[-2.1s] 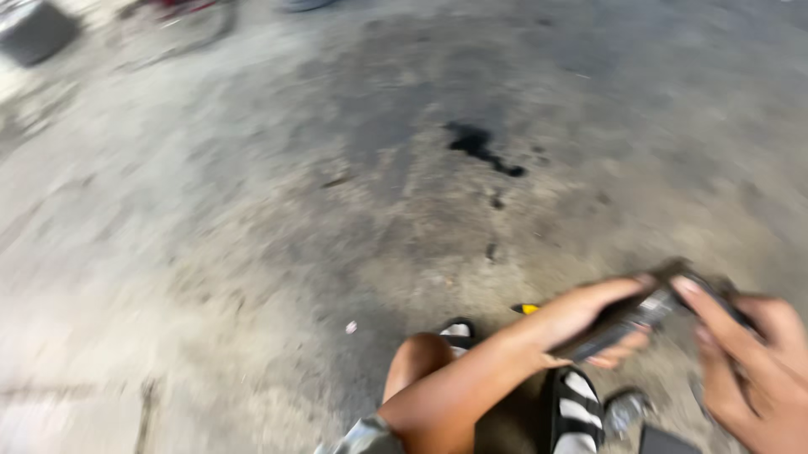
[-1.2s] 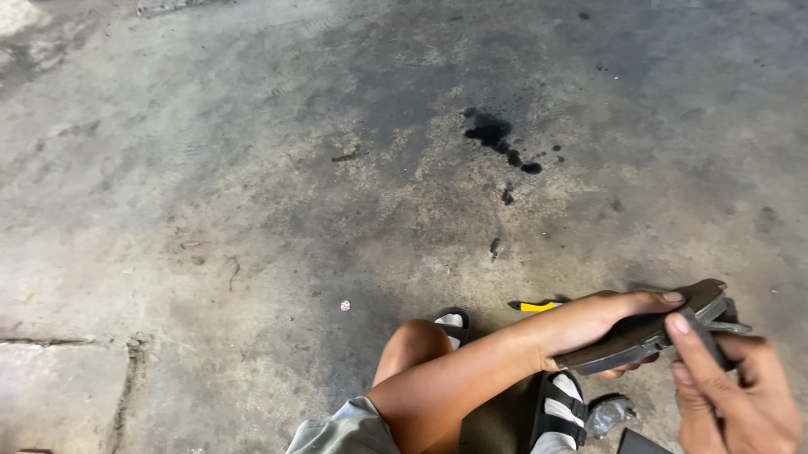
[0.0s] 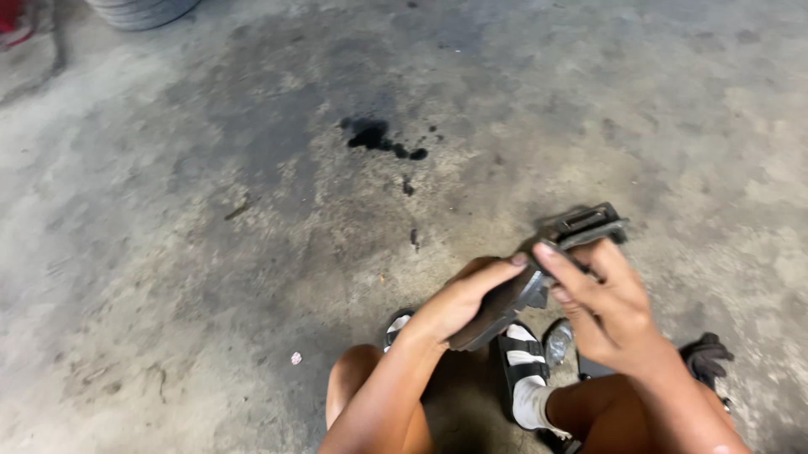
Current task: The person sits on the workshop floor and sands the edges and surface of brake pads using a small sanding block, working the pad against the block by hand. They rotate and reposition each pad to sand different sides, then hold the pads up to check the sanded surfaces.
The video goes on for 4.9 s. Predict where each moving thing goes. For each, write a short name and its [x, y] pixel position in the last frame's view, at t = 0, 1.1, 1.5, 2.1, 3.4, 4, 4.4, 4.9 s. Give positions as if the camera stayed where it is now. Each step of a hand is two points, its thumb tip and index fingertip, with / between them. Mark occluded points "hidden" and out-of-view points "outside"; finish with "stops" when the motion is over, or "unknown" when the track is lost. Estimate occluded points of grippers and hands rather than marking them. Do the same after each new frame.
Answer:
dark curved brake pad: [502, 303] [511, 290] [507, 285] [506, 277] [520, 268] [515, 246] [523, 235] [509, 178]
small dark sanding block: [564, 256] [588, 244] [586, 269] [595, 230] [578, 252] [579, 249] [606, 176] [578, 131]
left hand: [518, 258]/[532, 284] [524, 259]/[537, 282] [521, 251]/[536, 272] [517, 243]/[535, 264] [536, 227]/[547, 254] [524, 206]/[543, 238] [505, 190]/[532, 191] [479, 152]/[492, 141]
right hand: [555, 298]/[538, 266] [575, 282]/[569, 233] [572, 290]/[559, 248] [568, 273]/[563, 227] [578, 261]/[560, 218] [583, 266]/[571, 218] [631, 178]/[609, 171] [592, 133]/[583, 133]

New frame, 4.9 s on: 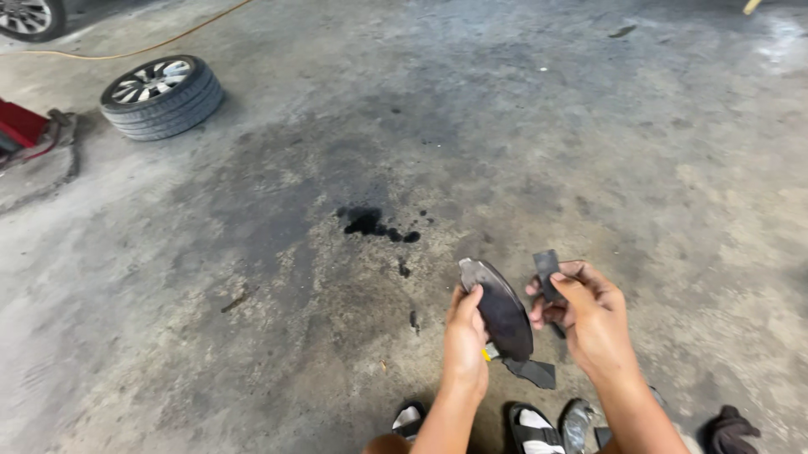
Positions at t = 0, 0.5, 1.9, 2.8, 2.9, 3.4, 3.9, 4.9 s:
dark curved brake pad: [500, 310] [478, 325] [510, 333] [516, 341] [516, 341] [517, 340] [524, 341] [528, 344]
small dark sanding block: [548, 275] [516, 307] [531, 341] [535, 349] [535, 349] [536, 350] [541, 348] [547, 351]
left hand: [473, 290]/[482, 279] [453, 279]/[477, 303] [493, 303]/[505, 321] [495, 305]/[511, 326] [496, 304]/[511, 326] [499, 304]/[513, 326] [507, 309]/[514, 325] [513, 308]/[525, 329]
right hand: [559, 277]/[552, 276] [519, 301]/[514, 302] [530, 325]/[537, 345] [536, 327]/[537, 349] [537, 327]/[540, 349] [541, 330]/[542, 350] [542, 326]/[543, 346] [551, 325]/[551, 348]

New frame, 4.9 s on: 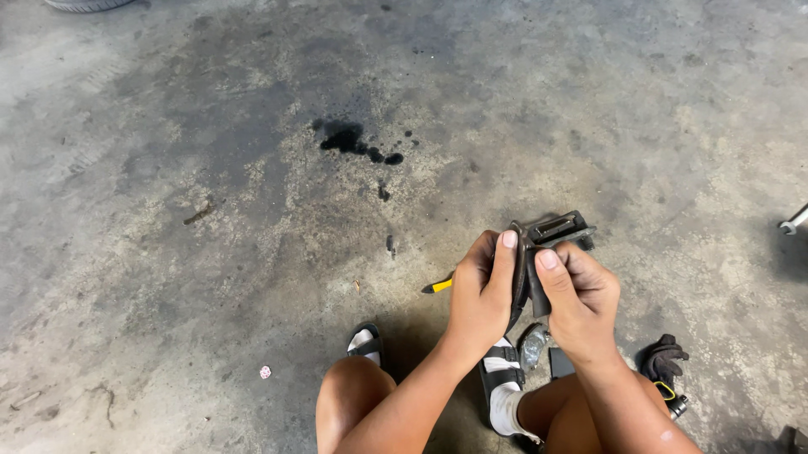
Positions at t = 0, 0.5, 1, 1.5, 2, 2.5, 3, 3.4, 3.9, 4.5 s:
dark curved brake pad: [519, 276] [515, 275] [515, 274] [524, 278] [520, 276] [521, 272] [512, 263] [517, 268] [513, 261] [521, 257]
small dark sanding block: [538, 285] [529, 281] [529, 284] [537, 277] [535, 270] [535, 267] [529, 264] [530, 264] [566, 247] [542, 273]
left hand: [508, 236]/[516, 260] [505, 240]/[511, 259] [508, 240]/[513, 263] [511, 236]/[521, 261] [507, 236]/[515, 261] [503, 233]/[512, 259] [499, 226]/[511, 252] [502, 226]/[512, 250] [501, 218]/[514, 247] [511, 219]/[516, 246]
right hand: [547, 257]/[542, 282] [537, 255]/[536, 282] [540, 251]/[538, 277] [541, 251]/[541, 276] [536, 248]/[539, 275] [536, 243]/[535, 268] [533, 239]/[536, 263] [537, 239]/[540, 269] [581, 229]/[564, 247] [541, 253]/[544, 280]

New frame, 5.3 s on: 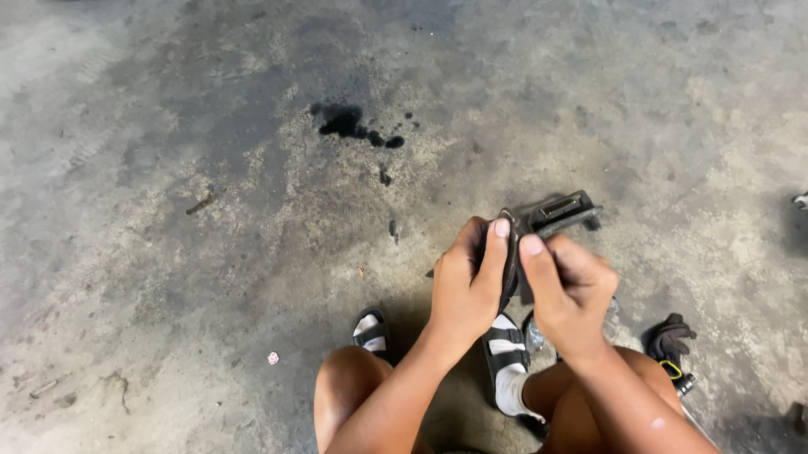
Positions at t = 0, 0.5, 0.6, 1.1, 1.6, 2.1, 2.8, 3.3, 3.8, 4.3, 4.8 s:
dark curved brake pad: [509, 261] [519, 268] [508, 263] [519, 267] [522, 271] [515, 267] [523, 268] [508, 263] [524, 267] [523, 267] [502, 260]
small dark sanding block: [525, 275] [534, 258] [521, 276] [535, 257] [539, 260] [544, 237] [539, 252] [519, 272] [538, 254] [539, 254] [509, 285]
left hand: [499, 224]/[498, 247] [506, 226]/[505, 253] [505, 225]/[504, 253] [505, 223]/[508, 253] [512, 233]/[515, 257] [506, 227]/[507, 256] [512, 226]/[515, 255] [503, 225]/[503, 252] [509, 225]/[508, 257] [510, 227]/[516, 258] [492, 222]/[500, 250]
right hand: [529, 246]/[537, 279] [538, 234]/[545, 270] [536, 234]/[545, 270] [538, 229]/[546, 265] [549, 232]/[552, 268] [565, 211]/[562, 244] [543, 226]/[546, 255] [539, 230]/[544, 257] [549, 222]/[552, 256] [548, 230]/[550, 264] [528, 238]/[534, 270]

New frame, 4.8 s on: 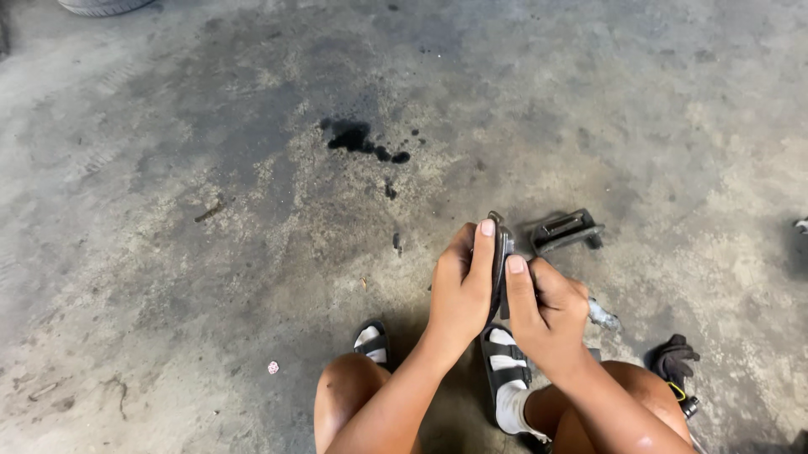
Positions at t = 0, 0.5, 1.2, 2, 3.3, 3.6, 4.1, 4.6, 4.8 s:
dark curved brake pad: [500, 266] [509, 276] [516, 280] [521, 281] [520, 281] [514, 279] [523, 285] stops
small dark sanding block: [506, 290] [522, 270] [528, 283] [535, 270] [530, 278] [523, 289] [535, 275] [540, 263] [535, 275]
left hand: [491, 230]/[498, 257] [489, 232]/[498, 256] [511, 241]/[515, 269] [512, 241]/[514, 265] [516, 246]/[520, 267] [512, 243]/[515, 262] [515, 248]/[513, 270] stops
right hand: [525, 245]/[531, 277] [524, 244]/[532, 282] [538, 245]/[545, 278] [539, 244]/[546, 280] [545, 238]/[546, 274] [540, 245]/[544, 277] [545, 243]/[547, 274] [548, 242]/[553, 280] [548, 247]/[550, 284]

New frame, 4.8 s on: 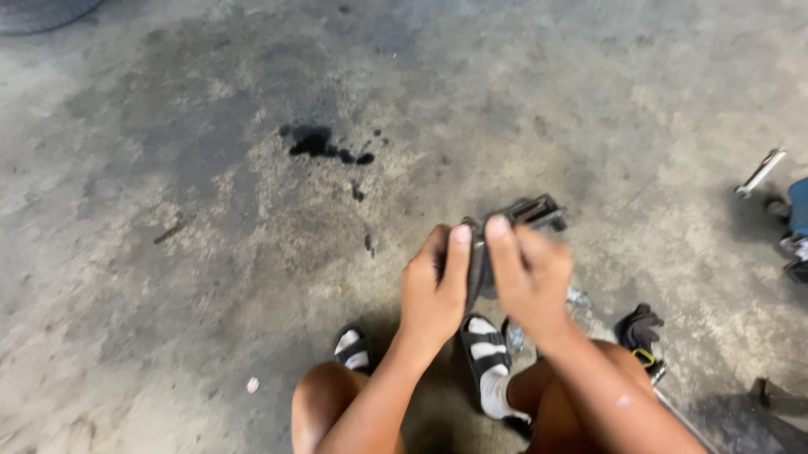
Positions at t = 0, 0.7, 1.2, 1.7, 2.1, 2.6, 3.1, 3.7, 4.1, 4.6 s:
small dark sanding block: [489, 256] [490, 270] [492, 258] [482, 256] [483, 260] [478, 259] [485, 266] [486, 264] [527, 263] [511, 225]
left hand: [465, 234]/[468, 256] [470, 230]/[478, 253] [469, 227]/[477, 253] [455, 222]/[463, 249] [454, 222]/[461, 249] [453, 222]/[463, 251] [462, 226]/[477, 244] [462, 222]/[476, 246] [453, 217]/[470, 243] [453, 216]/[472, 244]
right hand: [498, 227]/[505, 264] [501, 236]/[506, 272] [500, 231]/[498, 263] [487, 231]/[489, 261] [486, 229]/[488, 261] [485, 230]/[483, 261] [489, 229]/[488, 262] [493, 230]/[499, 265] [534, 242]/[517, 264] [539, 213]/[501, 222]

